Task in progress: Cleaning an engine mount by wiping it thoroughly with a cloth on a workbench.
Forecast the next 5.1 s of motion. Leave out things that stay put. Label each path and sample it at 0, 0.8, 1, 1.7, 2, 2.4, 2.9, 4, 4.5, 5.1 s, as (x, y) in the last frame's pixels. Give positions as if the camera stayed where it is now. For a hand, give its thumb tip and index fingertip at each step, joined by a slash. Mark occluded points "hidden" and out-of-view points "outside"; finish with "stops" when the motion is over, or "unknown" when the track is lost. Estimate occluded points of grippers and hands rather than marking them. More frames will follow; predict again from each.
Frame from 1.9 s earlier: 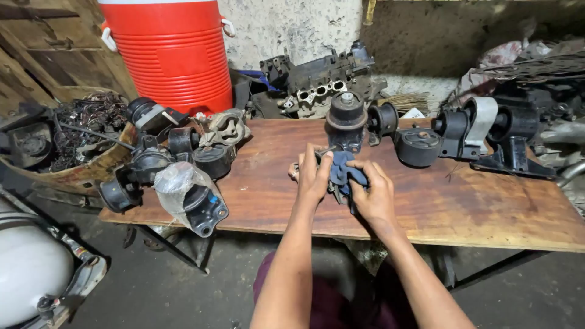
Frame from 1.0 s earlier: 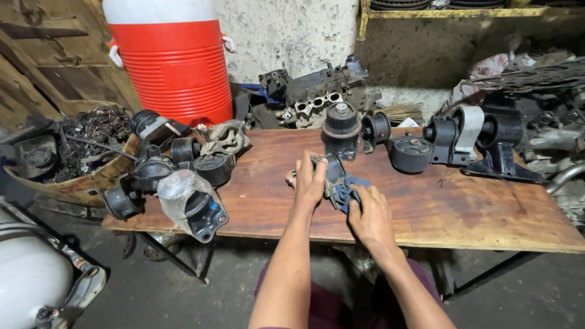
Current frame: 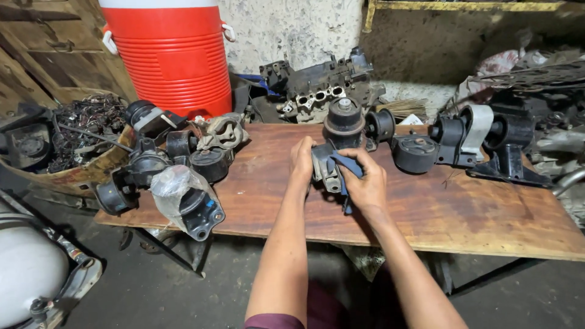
blue cloth: (347, 170) (341, 161) (341, 179) (347, 167) (350, 181) (349, 205) (343, 154) (319, 153) (353, 152) (320, 169)
left hand: (314, 141)/(318, 149) (314, 142)/(319, 148) (314, 142)/(317, 148) (315, 141)/(319, 147) (315, 142)/(318, 149) (313, 141)/(317, 147) (315, 141)/(319, 147) (303, 145)/(314, 150) (306, 138)/(316, 148) (307, 138)/(317, 150)
right hand: (338, 166)/(337, 150) (339, 167)/(334, 148) (344, 182)/(338, 166) (335, 155)/(333, 144) (340, 170)/(340, 159) (346, 192)/(343, 179) (338, 157)/(335, 143) (302, 170)/(319, 146) (359, 139)/(361, 125) (316, 182)/(320, 175)

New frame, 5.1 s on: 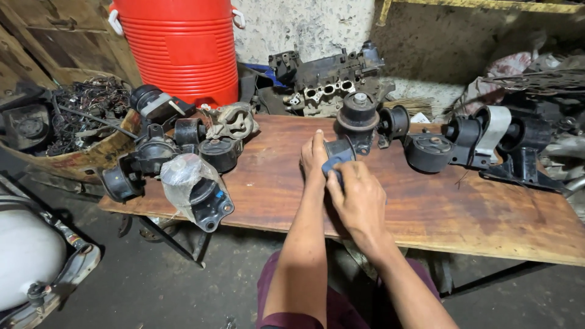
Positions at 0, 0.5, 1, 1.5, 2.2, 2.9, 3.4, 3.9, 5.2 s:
dark engine mount with metal bracket: (339, 152) (338, 151) (333, 150) (331, 162) (341, 158) (341, 156) (338, 151) (341, 156) (337, 148)
blue cloth: (335, 164) (333, 171) (335, 157) (330, 154) (339, 201) (336, 179) (330, 215) (373, 198) (372, 194)
right hand: (331, 177)/(334, 170) (328, 171)/(334, 165) (332, 155)/(335, 151) (334, 156)/(333, 151) (339, 197)/(333, 177) (333, 193)/(334, 181) (333, 165)/(333, 153) (335, 188)/(330, 184) (325, 168)/(327, 168)

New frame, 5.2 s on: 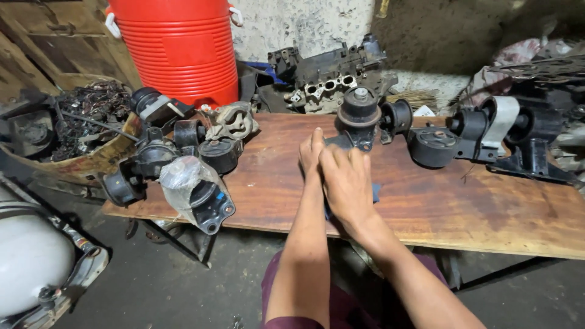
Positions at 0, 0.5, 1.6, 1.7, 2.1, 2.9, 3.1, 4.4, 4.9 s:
dark engine mount with metal bracket: (338, 144) (341, 156) (340, 150) (340, 151) (341, 155) (338, 148) (339, 150) (340, 150) (343, 154)
blue cloth: (374, 192) (372, 197) (348, 169) (349, 169) (357, 181) (338, 166) (346, 171) (361, 164) (359, 178)
right hand: (324, 166)/(326, 166) (333, 202)/(331, 204) (336, 189)/(343, 166) (341, 192)/(345, 172) (347, 203)/(350, 188) (336, 185)/(341, 159) (342, 192)/(342, 169) (362, 182)/(347, 164) (359, 199)/(351, 185)

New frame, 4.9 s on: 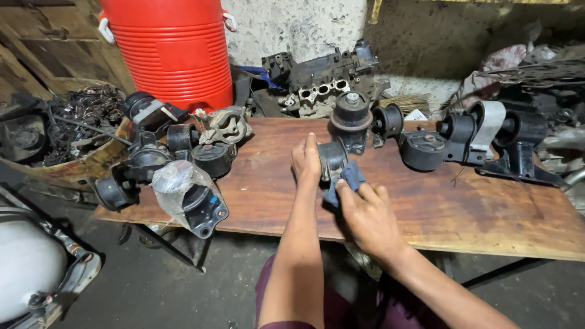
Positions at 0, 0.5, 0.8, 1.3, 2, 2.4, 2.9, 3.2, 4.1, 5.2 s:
dark engine mount with metal bracket: (333, 157) (332, 164) (331, 160) (331, 161) (332, 161) (333, 160) (330, 159) (330, 161) (331, 171) (339, 153)
blue cloth: (347, 181) (383, 183) (337, 189) (343, 189) (348, 194) (348, 194) (364, 191) (398, 170) (356, 172) (359, 161)
left hand: (313, 135)/(322, 148) (312, 136)/(321, 148) (311, 135)/(320, 148) (312, 137)/(320, 149) (311, 137)/(317, 152) (311, 135)/(320, 149) (307, 135)/(317, 149) (309, 134)/(319, 147) (317, 131)/(300, 126) (321, 120)/(307, 126)
right hand: (347, 201)/(340, 187) (411, 177)/(412, 176) (334, 208)/(340, 186) (352, 207)/(345, 193) (329, 227)/(345, 192) (332, 225)/(348, 192) (367, 212)/(378, 214) (401, 174)/(404, 181) (332, 182)/(340, 171) (356, 158)/(355, 141)

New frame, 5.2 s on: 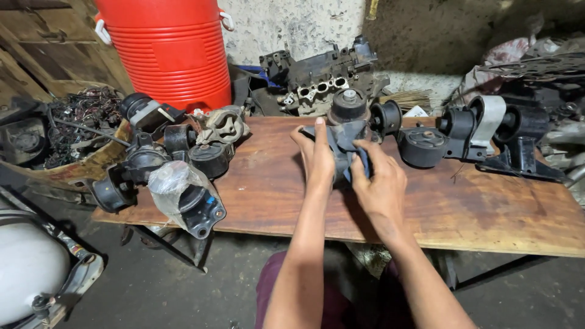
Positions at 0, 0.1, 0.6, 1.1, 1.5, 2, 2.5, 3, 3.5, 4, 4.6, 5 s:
dark engine mount with metal bracket: (338, 154) (340, 154) (343, 151) (341, 147) (339, 146) (349, 161) (354, 141) (344, 157) (346, 163) (338, 142) (348, 161) (342, 159)
blue cloth: (358, 161) (364, 161) (358, 168) (341, 167) (340, 165) (345, 132) (352, 170) (342, 134) (346, 135) (339, 167) (352, 121) (351, 132)
left hand: (318, 119)/(305, 126) (321, 120)/(307, 125) (321, 118)/(308, 125) (304, 118)/(308, 125) (307, 116)/(304, 127) (322, 107)/(313, 117) (322, 109)/(320, 114) (317, 113)/(313, 118) (315, 120)/(317, 124) (304, 113)/(303, 123) (314, 123)/(319, 125) (313, 117)/(317, 123)
right hand: (355, 158)/(354, 141) (359, 154)/(361, 145) (359, 160)/(361, 153) (344, 175)/(341, 165) (346, 159)/(339, 148) (354, 122)/(350, 114) (358, 161)/(353, 150) (351, 118)/(348, 112) (360, 120)/(363, 114) (347, 151)/(352, 145) (367, 98)/(377, 98) (357, 133)/(366, 134)

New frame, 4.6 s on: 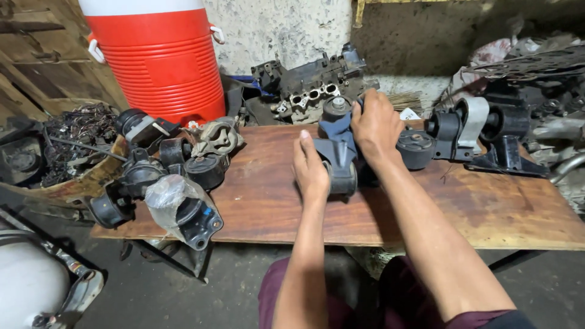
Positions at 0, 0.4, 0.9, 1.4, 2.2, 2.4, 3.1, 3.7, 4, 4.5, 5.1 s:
dark engine mount with metal bracket: (339, 167) (333, 166) (329, 153) (352, 182) (331, 162) (331, 163) (337, 166) (336, 163) (330, 163) (335, 161) (337, 157)
blue cloth: (341, 128) (341, 140) (335, 161) (332, 133) (330, 205) (338, 207) (345, 194) (344, 202) (342, 196) (350, 167) (339, 190)
left hand: (304, 132)/(309, 134) (302, 127)/(307, 132) (294, 137)/(310, 140) (320, 133)/(325, 125) (287, 134)/(293, 133) (286, 133)/(294, 136) (323, 129)/(303, 141) (321, 130)/(310, 145) (311, 130)/(301, 146) (320, 130)/(309, 144) (323, 132)/(310, 141)
right hand: (354, 105)/(364, 105) (346, 139)/(355, 140) (336, 166)/(339, 159) (334, 123)/(338, 120) (330, 203)/(331, 192) (345, 200)/(353, 193) (349, 180)/(350, 168) (348, 167)/(348, 162) (343, 173)/(345, 168) (349, 157)/(351, 155) (342, 173)/(340, 163)

